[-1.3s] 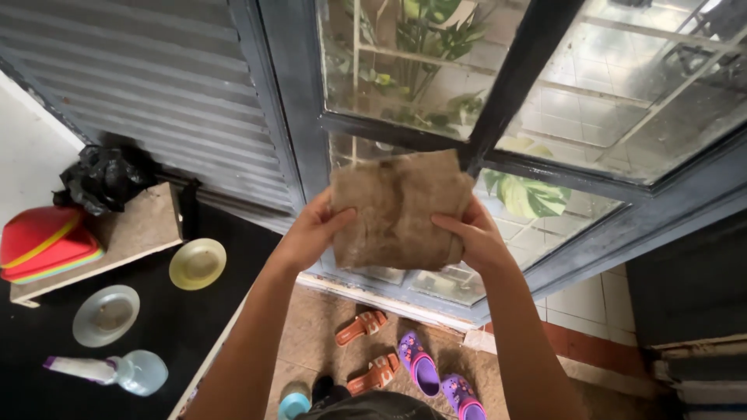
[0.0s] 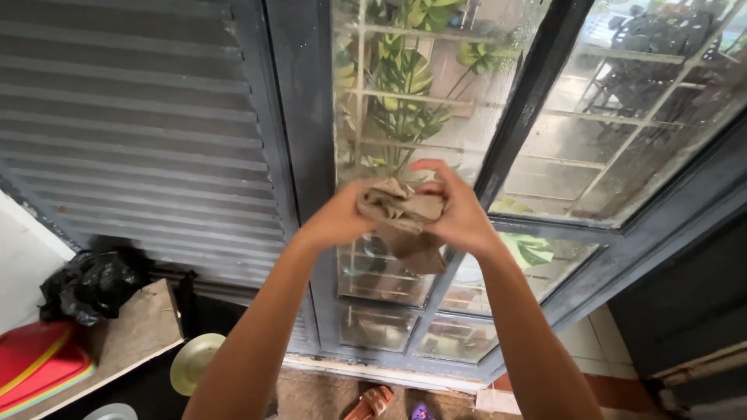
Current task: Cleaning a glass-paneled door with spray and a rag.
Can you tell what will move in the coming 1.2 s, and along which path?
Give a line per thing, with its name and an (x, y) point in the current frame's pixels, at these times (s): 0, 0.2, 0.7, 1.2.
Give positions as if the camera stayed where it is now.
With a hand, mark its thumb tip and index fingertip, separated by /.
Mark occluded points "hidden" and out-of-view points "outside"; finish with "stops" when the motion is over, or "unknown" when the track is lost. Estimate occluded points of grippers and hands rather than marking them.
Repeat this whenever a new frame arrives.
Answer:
brown cleaning rag: (405, 218) (395, 204) (377, 161) outside
left hand: (391, 224)/(401, 193) (380, 192)/(387, 171) (367, 190)/(362, 108) outside
right hand: (411, 225)/(416, 170) (398, 231)/(400, 189) (406, 155)/(385, 127) outside

